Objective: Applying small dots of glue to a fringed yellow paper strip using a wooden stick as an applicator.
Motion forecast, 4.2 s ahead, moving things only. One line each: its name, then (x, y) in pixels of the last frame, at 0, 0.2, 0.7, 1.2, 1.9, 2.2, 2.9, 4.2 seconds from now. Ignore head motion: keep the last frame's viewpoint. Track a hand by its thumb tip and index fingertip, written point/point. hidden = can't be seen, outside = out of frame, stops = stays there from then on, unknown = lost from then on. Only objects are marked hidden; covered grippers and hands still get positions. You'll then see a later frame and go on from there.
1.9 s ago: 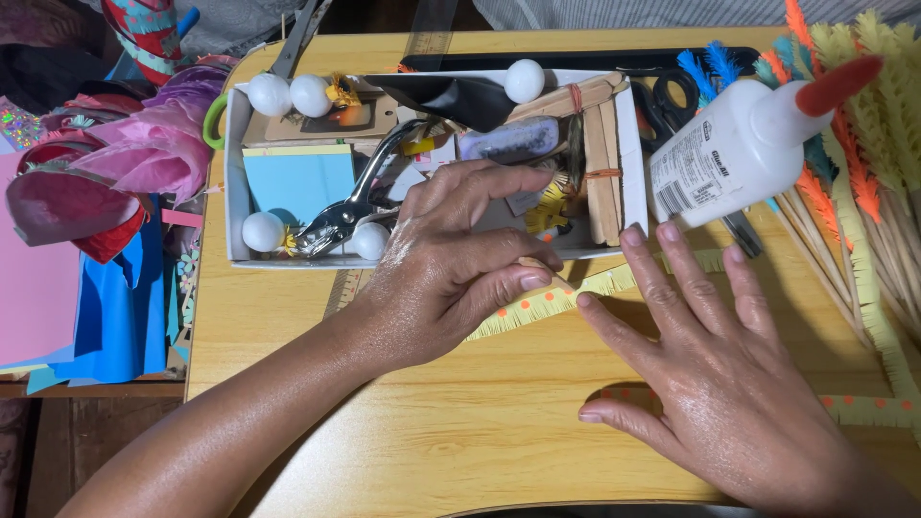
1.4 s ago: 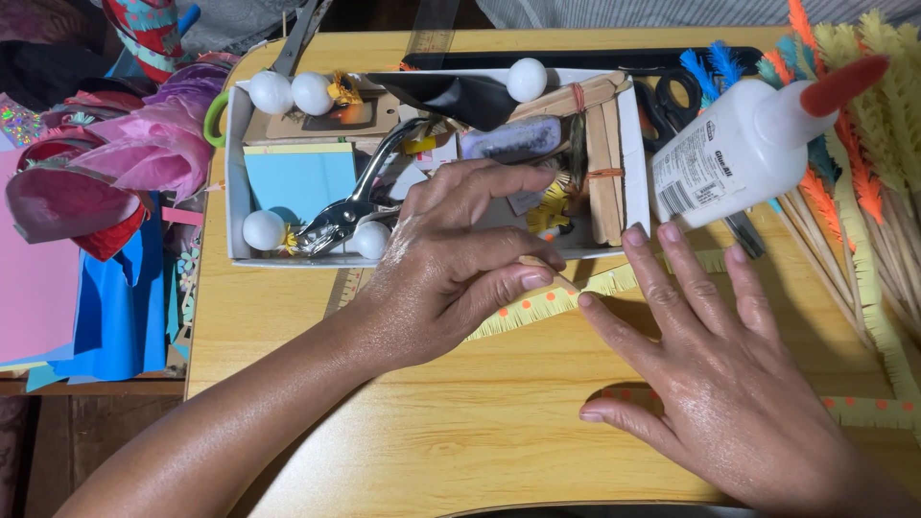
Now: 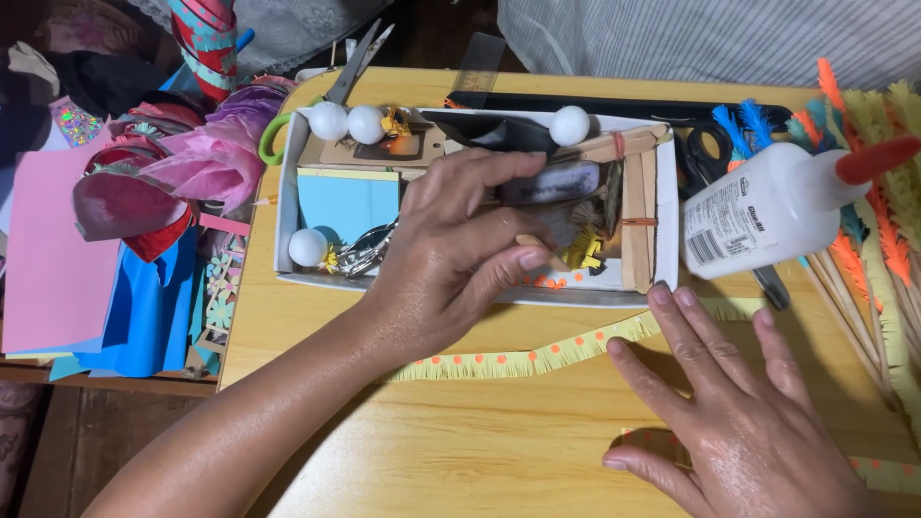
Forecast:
wooden craft stick: (541, 252) (545, 255) (557, 267) (573, 301) (588, 317) (587, 318) (587, 314) (532, 246)
left hand: (537, 254)/(546, 245) (543, 259)/(551, 254) (557, 277)/(567, 269) (563, 300)/(588, 291) (578, 320)/(596, 311) (578, 322)/(593, 313) (576, 312)/(602, 302) (519, 239)/(535, 244)
right hand: (609, 465)/(612, 346) (606, 475)/(614, 349) (602, 474)/(614, 347) (599, 479)/(598, 346) (600, 471)/(610, 345) (599, 470)/(609, 348) (606, 476)/(609, 345) (604, 450)/(638, 341)

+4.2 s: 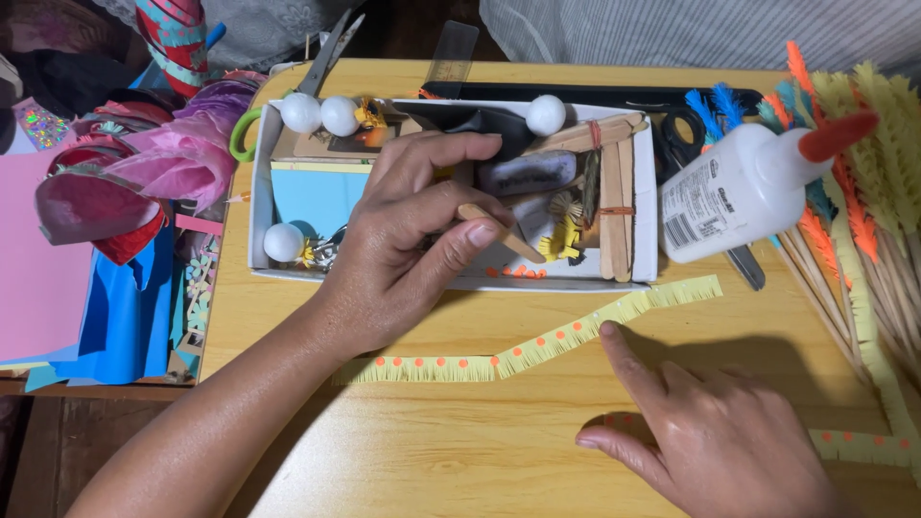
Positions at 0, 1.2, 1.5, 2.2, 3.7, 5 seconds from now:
wooden craft stick: (501, 233) (465, 198) (468, 218) (571, 304) (580, 302) (454, 205)
left hand: (487, 225)/(505, 231) (469, 202)/(457, 210) (452, 195)/(470, 217) (567, 307)/(575, 300) (576, 305)/(586, 294) (459, 199)/(449, 212)
right hand: (587, 435)/(617, 326) (585, 422)/(622, 321) (583, 429)/(609, 327) (574, 440)/(599, 333) (571, 440)/(597, 331) (582, 425)/(635, 336)

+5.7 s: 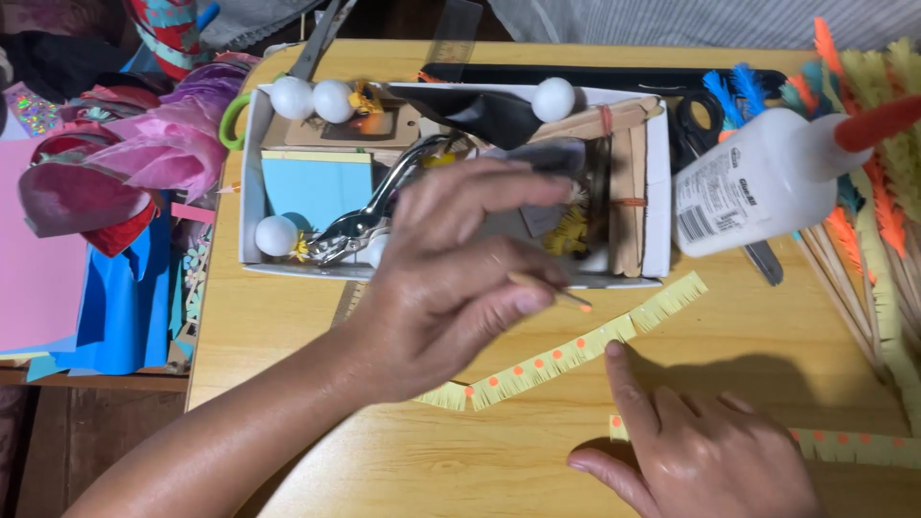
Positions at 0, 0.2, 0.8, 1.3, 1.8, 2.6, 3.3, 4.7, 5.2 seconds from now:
wooden craft stick: (550, 291) (588, 319) (601, 329) (606, 334) (591, 307) (555, 261) (500, 217) (668, 319) (642, 299)
fringed yellow paper strip with orange dots: (507, 383) (513, 388) (519, 396) (520, 395) (520, 395) (520, 386) (508, 359) (533, 396) (520, 396)
left hand: (550, 300)/(564, 282) (586, 328)/(597, 314) (599, 340)/(605, 325) (602, 343)/(612, 326) (586, 319)/(599, 298) (538, 261)/(560, 247) (494, 207)/(501, 217) (670, 326)/(661, 317) (640, 287)/(644, 302)
right hand: (573, 451)/(618, 343) (575, 451)/(619, 343) (573, 449)/(620, 348) (574, 447)/(623, 345) (580, 456)/(622, 348) (590, 439)/(648, 332) (612, 413)/(653, 331) (580, 442)/(644, 337) (583, 437)/(658, 324)

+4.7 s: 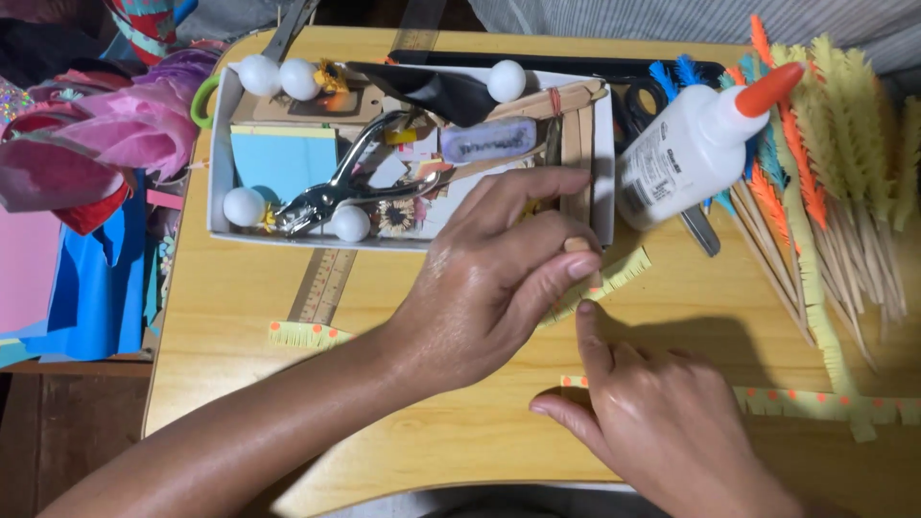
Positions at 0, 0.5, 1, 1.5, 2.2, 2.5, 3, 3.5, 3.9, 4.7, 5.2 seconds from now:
wooden craft stick: (586, 259) (569, 247) (572, 257) (574, 258) (574, 259) (573, 259) (569, 250) (463, 153) (469, 175) (539, 212) (588, 258)
left hand: (583, 260)/(584, 262) (562, 232)/(574, 253) (571, 246)/(573, 252) (572, 250)/(571, 260) (575, 250)/(574, 267) (573, 249)/(563, 262) (568, 236)/(575, 250) (454, 129)/(461, 148) (473, 157)/(465, 171) (531, 207)/(546, 210) (591, 259)/(590, 258)

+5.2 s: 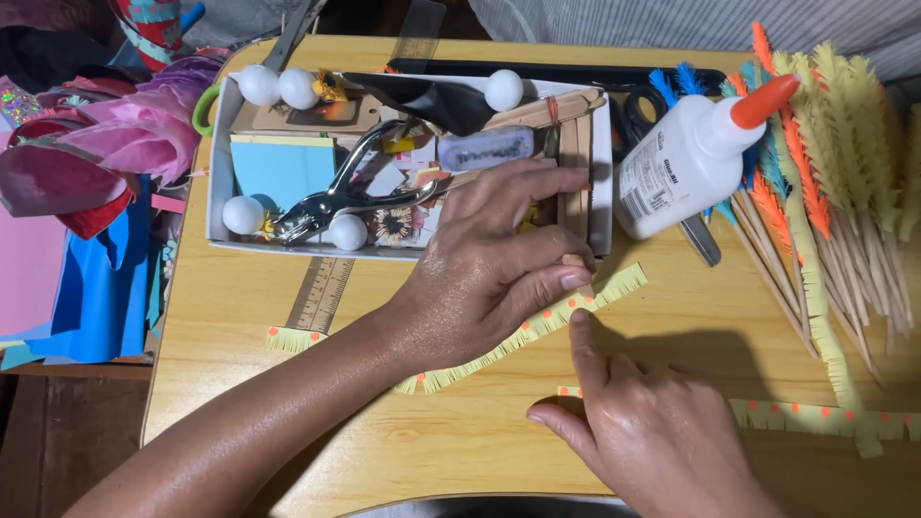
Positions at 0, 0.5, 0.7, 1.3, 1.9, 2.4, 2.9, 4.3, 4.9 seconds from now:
wooden craft stick: (580, 275) (580, 273) (580, 269) (579, 268) (455, 170) (461, 170) (459, 174) (556, 252) (666, 260)
left hand: (582, 277)/(583, 274) (583, 280)/(583, 274) (579, 271)/(586, 268) (581, 269)/(585, 263) (460, 157)/(450, 165) (467, 177)/(452, 175) (463, 179)/(440, 181) (553, 260)/(566, 252) (673, 274)/(652, 253)
right hand: (534, 409)/(588, 315) (532, 410)/(586, 311) (532, 410)/(586, 311) (532, 409)/(584, 310) (539, 407)/(590, 315) (541, 402)/(603, 316) (498, 424)/(532, 279) (463, 482)/(517, 345) (511, 457)/(606, 321)

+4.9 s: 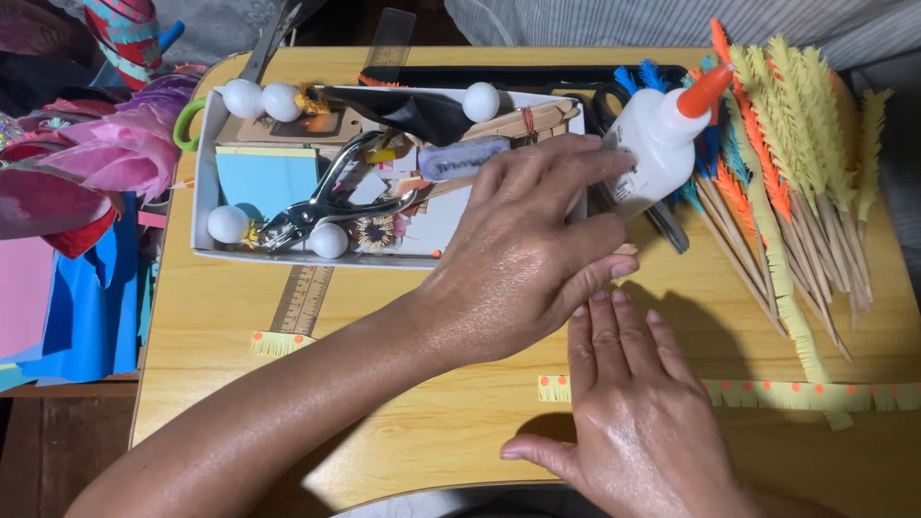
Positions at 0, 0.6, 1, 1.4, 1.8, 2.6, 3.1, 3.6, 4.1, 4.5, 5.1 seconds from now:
wooden craft stick: (626, 250) (634, 257) (631, 260) (633, 261) (629, 256) (535, 279) (546, 267) stops
left hand: (630, 263)/(615, 244) (642, 262)/(614, 250) (638, 263)/(610, 251) (640, 267)/(610, 259) (638, 264)/(604, 250) (536, 289)/(538, 281) (547, 267)/(549, 266) (543, 274)/(551, 274) (540, 272)/(548, 277) (537, 270)/(546, 270) (543, 272)/(554, 269)
right hand: (499, 452)/(583, 313) (501, 443)/(583, 315) (502, 440)/(583, 314) (503, 442)/(584, 315) (502, 439)/(582, 310) (511, 439)/(569, 308) (511, 431)/(572, 304) (517, 421)/(574, 301) (516, 428)/(572, 299) (513, 433)/(573, 301) (510, 433)/(575, 301)

